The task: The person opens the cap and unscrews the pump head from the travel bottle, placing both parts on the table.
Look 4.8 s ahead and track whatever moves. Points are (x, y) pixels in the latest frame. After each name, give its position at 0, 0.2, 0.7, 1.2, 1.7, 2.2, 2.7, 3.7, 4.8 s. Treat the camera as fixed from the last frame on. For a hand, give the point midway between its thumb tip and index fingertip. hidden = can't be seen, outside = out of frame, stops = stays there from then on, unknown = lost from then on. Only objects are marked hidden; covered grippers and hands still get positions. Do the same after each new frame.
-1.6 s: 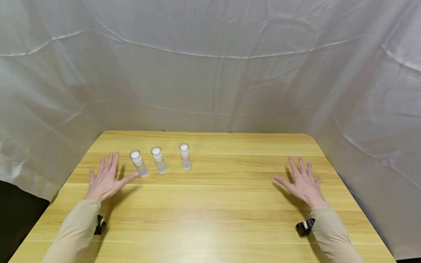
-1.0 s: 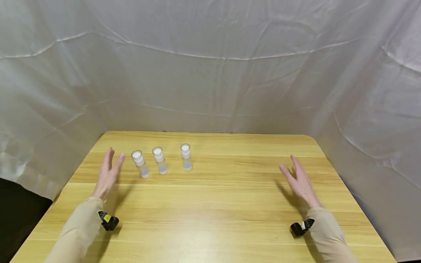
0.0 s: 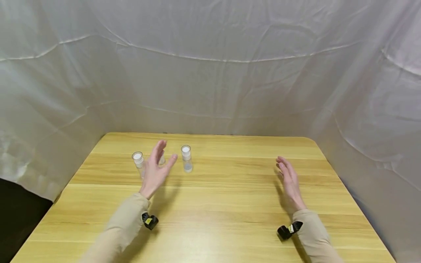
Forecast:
clear travel bottle body: (187, 165) (187, 165) (187, 165) (187, 165) (187, 165) (190, 167) (202, 174) (220, 195) (220, 196)
white pump head: (186, 153) (186, 153) (186, 153) (186, 154) (186, 154) (189, 156) (201, 164) (222, 185) (221, 185)
clear plastic cap: (185, 150) (185, 150) (185, 150) (186, 151) (186, 151) (189, 153) (201, 162) (222, 183) (222, 184)
left hand: (170, 147) (180, 150) (186, 158) (189, 161) (193, 162) (196, 164) (208, 173) (228, 196) (228, 197)
right hand: (281, 159) (278, 159) (270, 160) (268, 161) (267, 161) (266, 162) (261, 162) (221, 181) (219, 187)

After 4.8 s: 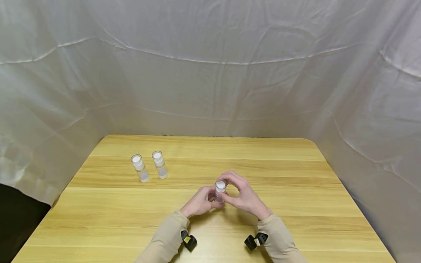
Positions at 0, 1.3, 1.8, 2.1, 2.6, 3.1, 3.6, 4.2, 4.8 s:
clear plastic cap: (221, 186) (225, 180) (239, 170) (251, 165) (264, 166) (269, 169) (268, 172) stops
right hand: (219, 189) (223, 183) (237, 170) (248, 165) (262, 166) (268, 168) (268, 168) (269, 168) (251, 162)

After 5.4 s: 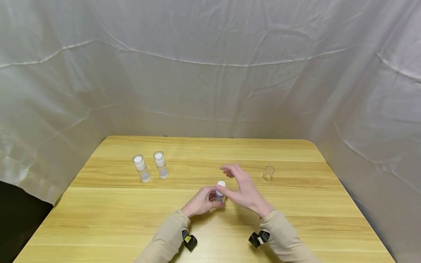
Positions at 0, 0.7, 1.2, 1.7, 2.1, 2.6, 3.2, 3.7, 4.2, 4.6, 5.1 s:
right hand: (220, 178) (217, 187) stops

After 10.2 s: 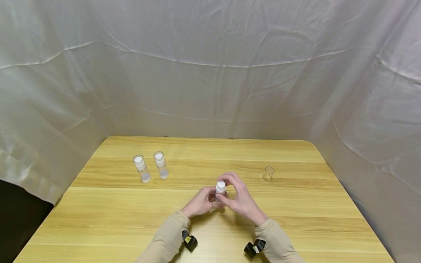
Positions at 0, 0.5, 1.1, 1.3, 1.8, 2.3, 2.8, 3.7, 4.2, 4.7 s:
white pump head: (221, 188) (221, 188) (222, 187) (222, 185) (223, 182) (231, 176) (242, 176) (244, 173) stops
right hand: (218, 189) (219, 188) (221, 187) (222, 186) (223, 182) (233, 175) (244, 174) (247, 170) stops

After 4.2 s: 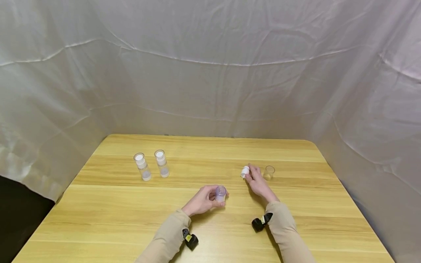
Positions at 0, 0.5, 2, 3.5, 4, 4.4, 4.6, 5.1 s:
clear travel bottle body: (221, 194) (221, 194) (215, 176) (215, 165) stops
left hand: (228, 200) (228, 200) (222, 178) (217, 161) (202, 153) (173, 152) (166, 153) (165, 156)
right hand: (249, 169) (250, 170) (249, 178) (246, 181) (247, 181) (246, 185) stops

